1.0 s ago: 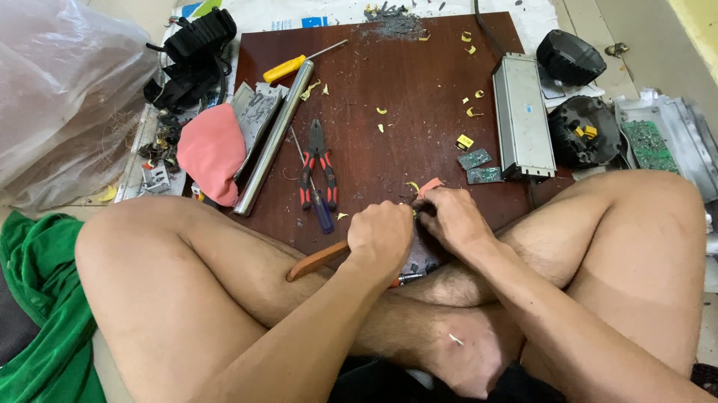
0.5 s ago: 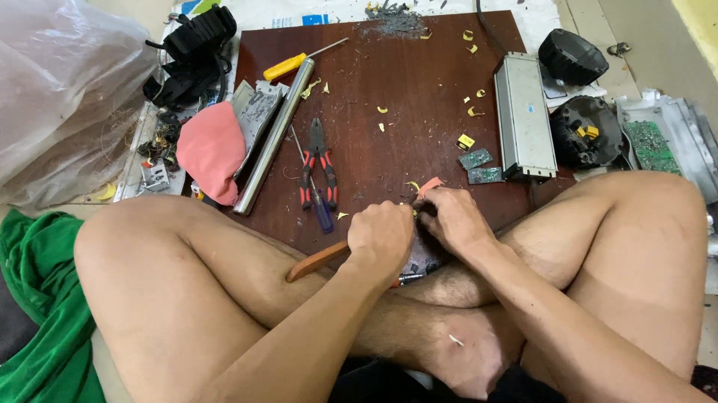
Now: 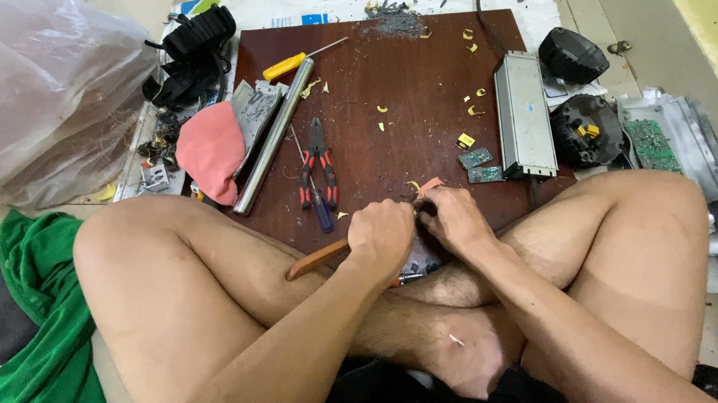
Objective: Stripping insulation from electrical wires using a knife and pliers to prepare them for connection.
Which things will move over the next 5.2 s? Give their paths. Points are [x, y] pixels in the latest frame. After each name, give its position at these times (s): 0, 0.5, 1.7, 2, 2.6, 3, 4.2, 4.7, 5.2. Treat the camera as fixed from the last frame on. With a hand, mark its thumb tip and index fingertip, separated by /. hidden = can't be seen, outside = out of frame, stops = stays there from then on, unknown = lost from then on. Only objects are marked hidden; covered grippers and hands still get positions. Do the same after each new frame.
small yellow-taped transformer: [415, 210] [415, 210] [449, 184] [456, 183] [455, 183] [458, 181] [462, 180] [459, 181] [451, 187]
left hand: [387, 227]/[395, 234] [387, 228]/[394, 235] [434, 195]/[439, 182] [445, 190]/[453, 178] [442, 193]/[448, 182] [444, 196]/[453, 182] [455, 198]/[458, 180] [454, 196]/[456, 183] [433, 198]/[436, 193]
right hand: [421, 217]/[423, 213] [422, 213]/[418, 207] [452, 188]/[453, 178] [460, 186]/[460, 182] [465, 187]/[458, 176] [467, 184]/[461, 172] [467, 185]/[467, 174] [465, 186]/[464, 176] [450, 187]/[456, 179]

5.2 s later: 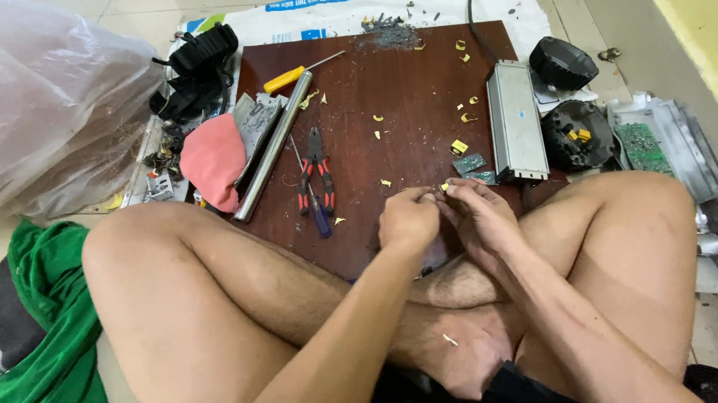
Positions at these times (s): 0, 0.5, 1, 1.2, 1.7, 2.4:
wooden-handled knife: hidden [328, 279] [339, 271] stops
small yellow-taped transformer: [444, 188] [414, 211] stops
left hand: [428, 199]/[431, 195] [390, 225]/[389, 228] [394, 219]/[395, 227] [392, 220]/[395, 227] [398, 231]/[399, 239] [394, 222]/[400, 230]
right hand: [443, 188]/[449, 181] [416, 212]/[414, 203] stops

